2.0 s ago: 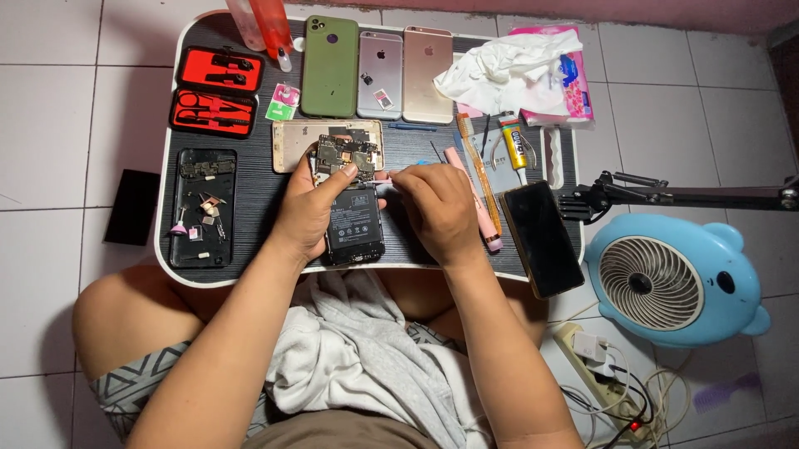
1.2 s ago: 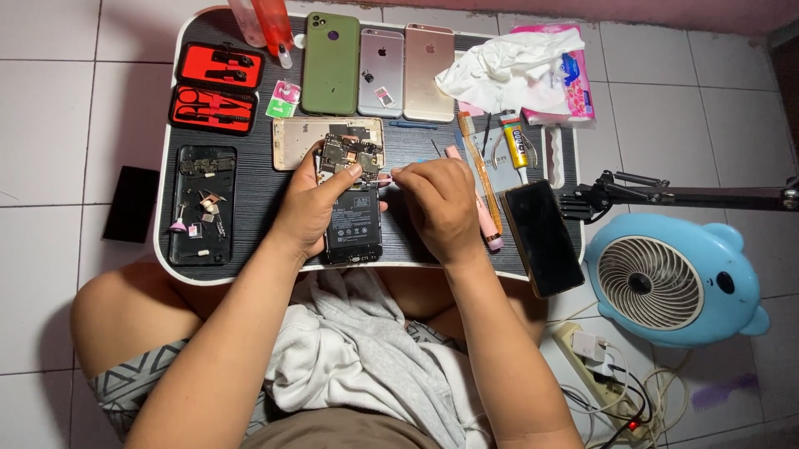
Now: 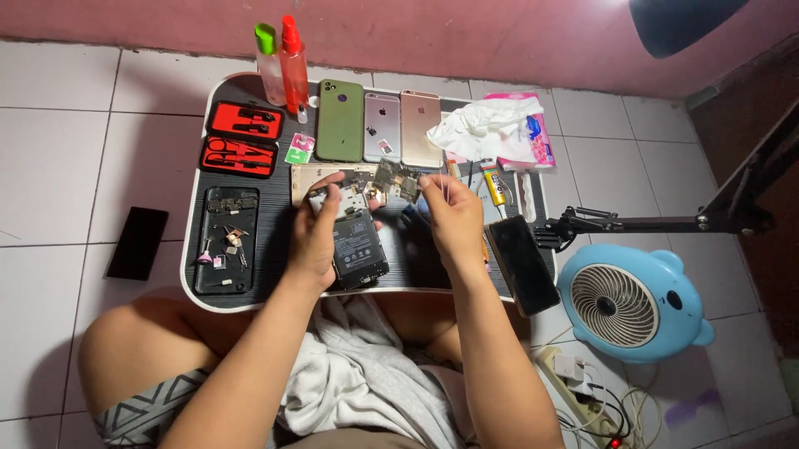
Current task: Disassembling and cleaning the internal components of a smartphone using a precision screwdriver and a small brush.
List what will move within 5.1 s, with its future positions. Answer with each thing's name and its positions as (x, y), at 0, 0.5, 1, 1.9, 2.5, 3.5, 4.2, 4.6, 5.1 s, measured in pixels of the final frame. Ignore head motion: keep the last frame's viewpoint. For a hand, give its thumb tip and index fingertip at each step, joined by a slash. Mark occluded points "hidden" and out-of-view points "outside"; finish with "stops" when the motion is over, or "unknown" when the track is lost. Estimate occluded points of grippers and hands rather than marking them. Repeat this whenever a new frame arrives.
opened phone chassis with black battery: (350, 234) (313, 235) (327, 240) (410, 127) (421, 128) stops
phone motherboard: (397, 181) (362, 247) (362, 247) (362, 247) (362, 247) (367, 253) (364, 253) (366, 252) (362, 213)
thin metal tweezers: (446, 185) (385, 226) (404, 241) (404, 241) (404, 241) (444, 209) (436, 209) stops
left hand: (336, 187)/(341, 180) (235, 195)/(289, 177) (257, 207)/(299, 182) (327, 236)/(336, 210) (357, 269)/(358, 224) (363, 269)/(360, 224) (358, 267)/(354, 225) (361, 265)/(347, 217) (357, 230)/(354, 198)
right hand: (425, 183)/(421, 183) (395, 236)/(398, 232) (322, 287)/(355, 232) (395, 150)/(433, 132) (411, 165)/(435, 151) (458, 233)/(463, 233) (320, 428)/(322, 438) (341, 361)/(336, 355) (369, 234)/(372, 241)

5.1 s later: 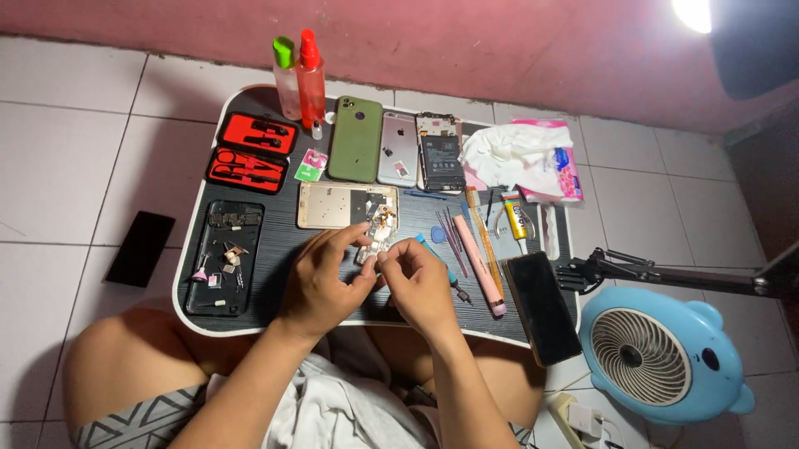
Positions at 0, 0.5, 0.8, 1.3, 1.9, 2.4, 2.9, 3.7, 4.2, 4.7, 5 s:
phone motherboard: (377, 237) (381, 233) (382, 243) (392, 242) (385, 238) (361, 233) (363, 235) (361, 232) (365, 237) stops
dark blue pry tool: (425, 249) (425, 249) (425, 249) (425, 249) (425, 249) (425, 249) (436, 257) (430, 258) (409, 232) (391, 234) (384, 236)
left hand: (370, 255)/(369, 223) (394, 257)/(368, 212) (379, 256)/(379, 217) (390, 258)/(355, 216) (386, 263)/(374, 225) (355, 234)/(375, 236) (364, 238)/(376, 235) (366, 241)/(373, 231) (371, 240)/(376, 241) (378, 242)/(381, 246) (388, 241)/(387, 246)
right hand: (382, 258)/(385, 266) (440, 247)/(427, 261) (430, 250)/(418, 252) (413, 250)/(410, 237) (387, 263)/(391, 245) (406, 267)/(406, 254) (449, 271)/(454, 269) (442, 274)/(447, 274) (425, 250)/(417, 235) (413, 243)/(408, 236) (407, 249)/(401, 240)

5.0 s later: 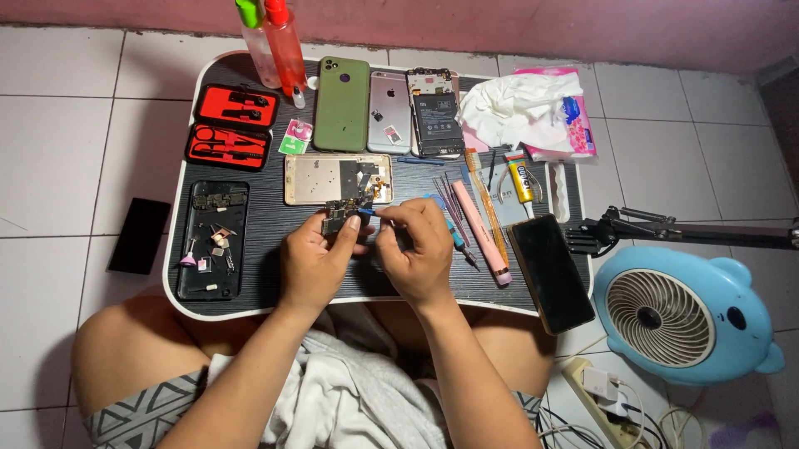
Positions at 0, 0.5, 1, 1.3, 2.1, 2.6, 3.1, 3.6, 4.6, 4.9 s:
phone motherboard: (346, 216) (354, 222) (352, 220) (353, 220) (347, 216) (344, 215) (345, 216) (328, 212) (279, 208) (279, 207)
dark blue pry tool: (371, 212) (377, 212) (373, 216) (375, 213) (368, 215) (406, 198) (379, 189) (396, 156) (371, 99) (371, 103)
small black camera module: hidden hidden hidden hidden hidden hidden (362, 204) (373, 184) hidden hidden
left hand: (364, 215)/(366, 222) (365, 222)/(367, 216) (363, 217)/(367, 218) (366, 217)/(368, 222) (363, 214)/(362, 224) (360, 216)/(360, 223) (359, 223)/(360, 230) (333, 217)/(340, 213) (286, 216)/(269, 203) (287, 216)/(273, 204)
right hand: (385, 223)/(377, 213) (387, 223)/(379, 214) (387, 231)/(377, 220) (390, 221)/(377, 214) (381, 230)/(368, 223) (410, 227)/(392, 222) (365, 209)/(364, 204) (378, 186)/(379, 187) (374, 128)/(374, 123) (373, 131)/(377, 126)

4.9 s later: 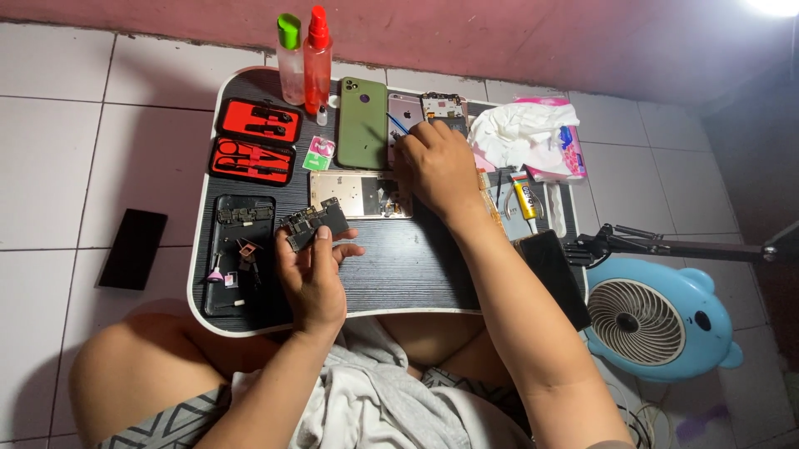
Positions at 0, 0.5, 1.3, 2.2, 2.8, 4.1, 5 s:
phone motherboard: (313, 222) (314, 223) (317, 224) (355, 235) (367, 245) (400, 272) (389, 270)
dark blue pry tool: (398, 125) (391, 124) (387, 101) (462, 232) (465, 238) stops
left hand: (322, 231)/(306, 219) (326, 230)/(312, 217) (327, 231)/(315, 217) (364, 242)/(352, 231) (377, 246)/(370, 240) (401, 267)/(414, 271) (374, 293)/(368, 244)
right hand: (399, 151)/(403, 147) (391, 153)/(397, 145) (382, 134)/(387, 127) (474, 243)/(479, 232) (394, 256)/(395, 229) (417, 251)/(412, 233) (399, 258)/(390, 245)

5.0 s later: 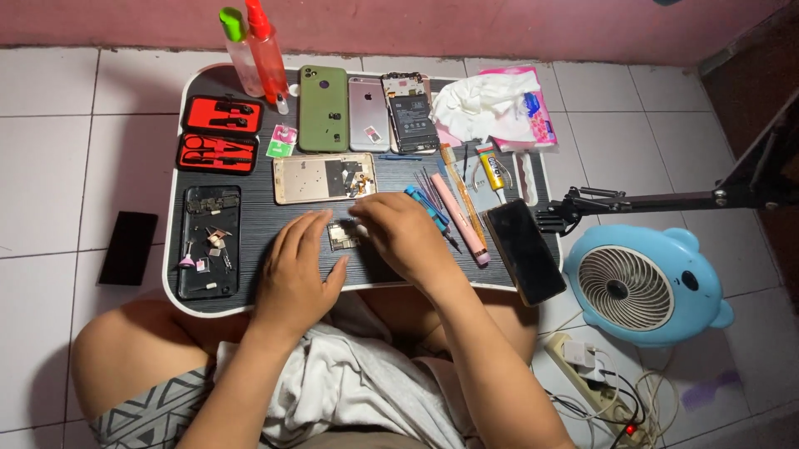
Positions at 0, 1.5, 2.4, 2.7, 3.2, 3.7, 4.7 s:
left hand: (343, 259)/(329, 211) (343, 252)/(342, 235) (345, 251)/(345, 233) (345, 251)/(344, 232) (346, 252)/(344, 234) (343, 259)/(340, 237) (359, 252)/(346, 212)
right hand: (362, 223)/(352, 211) (366, 240)/(381, 218) (370, 237)/(374, 223) (371, 238)/(375, 223) (372, 238)/(375, 223) (373, 241)/(381, 229) (370, 245)/(379, 231)

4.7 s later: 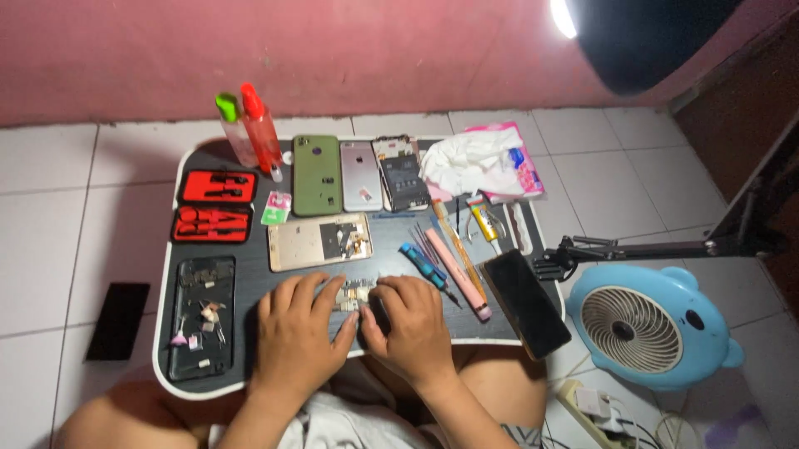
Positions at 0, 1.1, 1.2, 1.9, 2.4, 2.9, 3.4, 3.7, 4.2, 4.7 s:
orange toothbrush: (457, 248) (457, 248) (457, 248) (462, 228) (470, 265) (460, 256) (445, 249) (459, 272) stops
left hand: (354, 317)/(339, 276) (354, 313)/(350, 277) (357, 317)/(352, 280) (238, 146)/(202, 99) (226, 121)/(220, 78) (224, 125)/(213, 76) (225, 123)/(222, 85) (278, 176)/(268, 162) (271, 172)/(270, 160) (268, 173)/(264, 166)
right hand: (365, 310)/(373, 295) (456, 276)/(458, 265) (495, 261)/(497, 249) (470, 251)/(481, 263) (483, 305)/(477, 303) (470, 284)/(471, 271) (410, 275)/(418, 271) (381, 292)/(382, 275) (383, 293)/(382, 282) (447, 259)/(444, 250)

